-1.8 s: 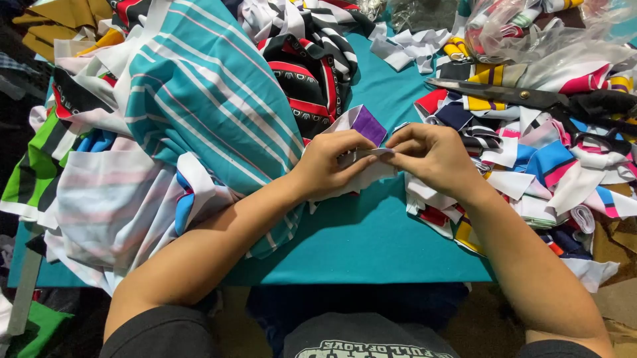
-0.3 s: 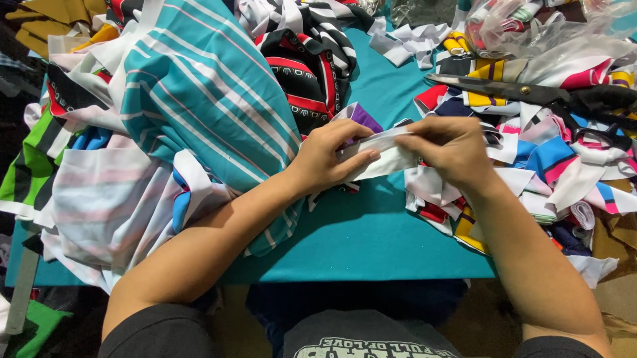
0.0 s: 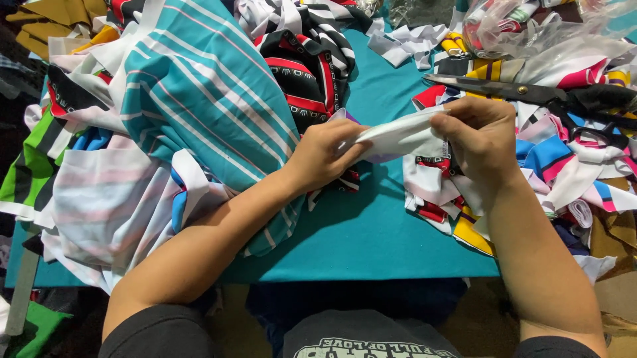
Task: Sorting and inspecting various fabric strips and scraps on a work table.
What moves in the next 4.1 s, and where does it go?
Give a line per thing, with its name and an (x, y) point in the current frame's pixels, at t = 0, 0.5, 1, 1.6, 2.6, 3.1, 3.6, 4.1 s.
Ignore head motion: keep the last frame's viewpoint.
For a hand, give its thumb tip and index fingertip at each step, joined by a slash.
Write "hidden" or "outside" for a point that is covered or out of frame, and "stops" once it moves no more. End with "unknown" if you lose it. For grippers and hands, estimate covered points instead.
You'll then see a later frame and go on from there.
purple and white fabric strip: (393, 136) (459, 118) (403, 94) (389, 86) (396, 79) (391, 79) (400, 80) (392, 76)
left hand: (368, 143)/(373, 137) (361, 163)/(347, 161) (315, 92)/(320, 93) (304, 95)/(285, 44) (293, 74)/(303, 59) (297, 81)/(294, 55) (291, 83)/(305, 74) (286, 73)/(292, 53)
right hand: (428, 115)/(432, 113) (560, 73)/(567, 72) (507, 68)/(517, 72) (489, 75)/(500, 74) (491, 71)/(493, 69) (491, 70)/(498, 72) (502, 65)/(507, 68) (498, 70)/(512, 68)

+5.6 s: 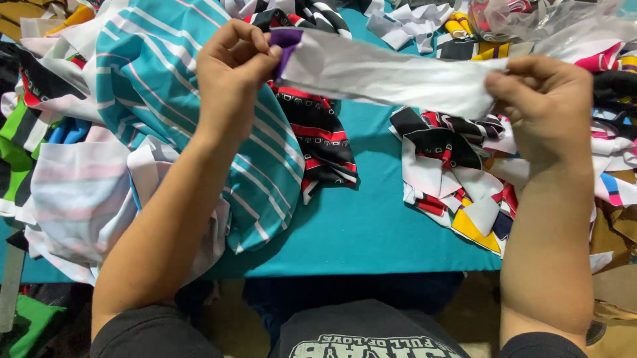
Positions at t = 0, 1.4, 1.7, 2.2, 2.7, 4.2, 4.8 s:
purple and white fabric strip: (386, 76) (379, 64) (374, 73) (370, 91) (361, 117) (364, 122) (406, 85)
left hand: (277, 53)/(263, 53) (270, 54)/(280, 36) (272, 57)/(282, 35) (283, 68)/(297, 50) (365, 145)/(373, 109) (343, 115)/(346, 95) (334, 117)/(327, 110)
right hand: (488, 79)/(498, 65) (479, 56)/(477, 56) (464, 75)/(470, 70) (443, 81)/(448, 55) (380, 132)/(377, 108) (394, 119)/(391, 118) (499, 48)/(493, 49)

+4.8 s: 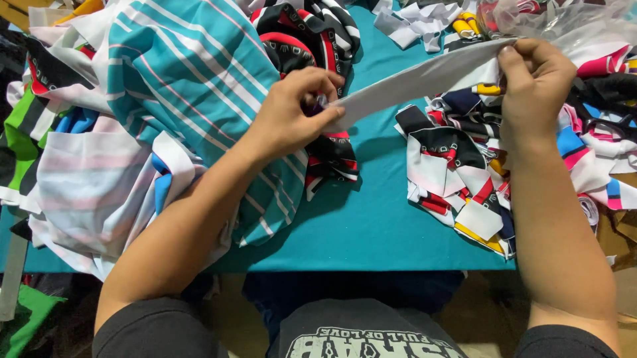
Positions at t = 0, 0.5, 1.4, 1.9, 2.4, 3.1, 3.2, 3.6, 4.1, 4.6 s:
purple and white fabric strip: (413, 83) (416, 74) (357, 120) (350, 126) (349, 122) (361, 106) stops
left hand: (341, 113)/(334, 106) (330, 97)/(328, 81) (346, 112)/(357, 95) (340, 110)/(357, 108) (331, 111)/(341, 115) (338, 108)/(352, 97) (339, 109)/(344, 87) (339, 103)/(346, 92) (348, 121)/(354, 102) (350, 99)/(359, 90)
right hand: (506, 48)/(501, 49) (522, 39)/(529, 39) (367, 103)/(363, 102) (358, 117)/(351, 118) (365, 113)/(357, 113) (392, 88)/(386, 91) (391, 90)/(387, 91) (380, 96)/(375, 98) (350, 119)/(350, 119) (352, 126)/(355, 120)

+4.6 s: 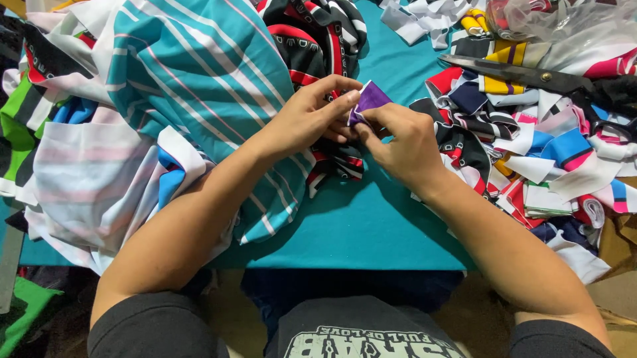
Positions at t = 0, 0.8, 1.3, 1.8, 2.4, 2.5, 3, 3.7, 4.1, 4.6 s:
purple and white fabric strip: (368, 103) (383, 117) (392, 109) (381, 119) (383, 138) (382, 139) (381, 143) (384, 160) (387, 139) (384, 148)
left hand: (358, 95)/(366, 85) (358, 135)/(360, 126) (356, 110)/(360, 111) (355, 106)/(358, 112) (375, 127)/(386, 131) (377, 132)/(384, 132) (380, 141)/(381, 142) (382, 153)/(390, 150) (378, 137)/(390, 118) (375, 139)/(385, 126)
right hand: (358, 122)/(361, 117) (435, 98)/(424, 92) (439, 85)/(433, 88) (417, 102)/(411, 106) (390, 128)/(386, 130) (388, 130)/(382, 131) (381, 141)/(380, 138) (394, 140)/(387, 137) (385, 139)/(385, 134) (386, 146)/(383, 128)

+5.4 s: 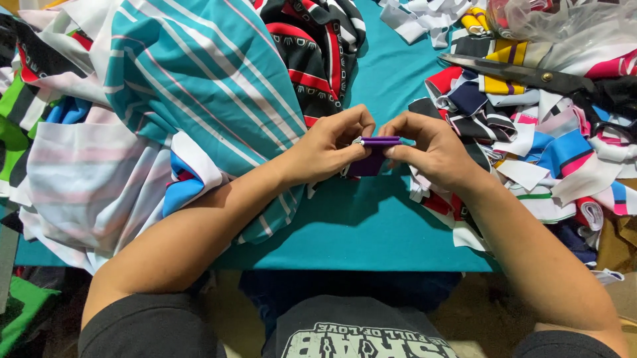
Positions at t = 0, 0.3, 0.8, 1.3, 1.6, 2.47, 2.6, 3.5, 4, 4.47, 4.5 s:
purple and white fabric strip: (371, 154) (372, 162) (372, 157) (371, 154) (371, 153) (381, 149) (381, 148) (550, 61) (541, 31) (534, 9) (534, 9)
left hand: (370, 146)/(371, 142) (370, 149)/(372, 146) (376, 148)/(381, 138) (370, 138)/(382, 137) (368, 142)/(379, 135) (376, 154)/(386, 121) (378, 147)/(387, 123) (374, 152)/(379, 147) stops
right hand: (384, 151)/(381, 141) (378, 160)/(370, 142) (379, 156)/(366, 135) (392, 147)/(371, 145) (374, 162)/(367, 147) (379, 148)/(376, 131) (380, 144)/(377, 130) (564, 72)/(575, 56) unknown

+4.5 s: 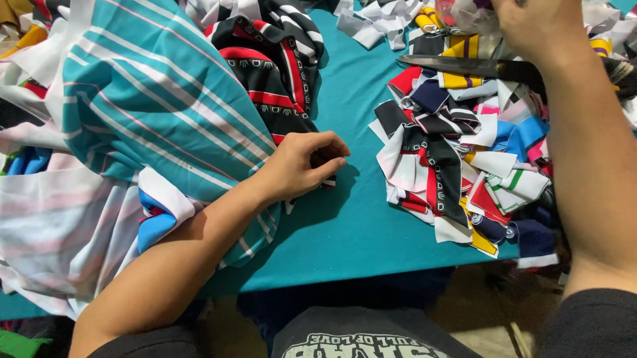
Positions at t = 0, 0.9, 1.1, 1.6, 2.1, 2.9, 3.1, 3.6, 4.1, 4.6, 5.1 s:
navy, orange and white fabric scrap: hidden hidden hidden hidden hidden (547, 177) (538, 63) (504, 76) stops
red, black and white fabric scrap: hidden hidden hidden hidden hidden hidden hidden hidden hidden (560, 256) (503, 67)
left hand: (344, 162)/(348, 156) (354, 172)/(355, 165) (374, 173)/(387, 160) (502, 195)/(534, 185) (506, 263)/(529, 252) (545, 175)/(571, 167) (513, 121)/(552, 76) (487, 269)/(519, 258) (497, 262)/(546, 229) (538, 256)/(589, 234) (455, 89)/(456, 56)
right hand: outside (548, 277)/(554, 278) (457, 248)/(464, 250) (458, 245)/(466, 253) (447, 242)/(453, 250) (577, 235)/outside (566, 243)/(573, 238) (478, 287)/(473, 288) (469, 297)/(473, 299) (591, 255)/(570, 235) (577, 96)/(589, 71)

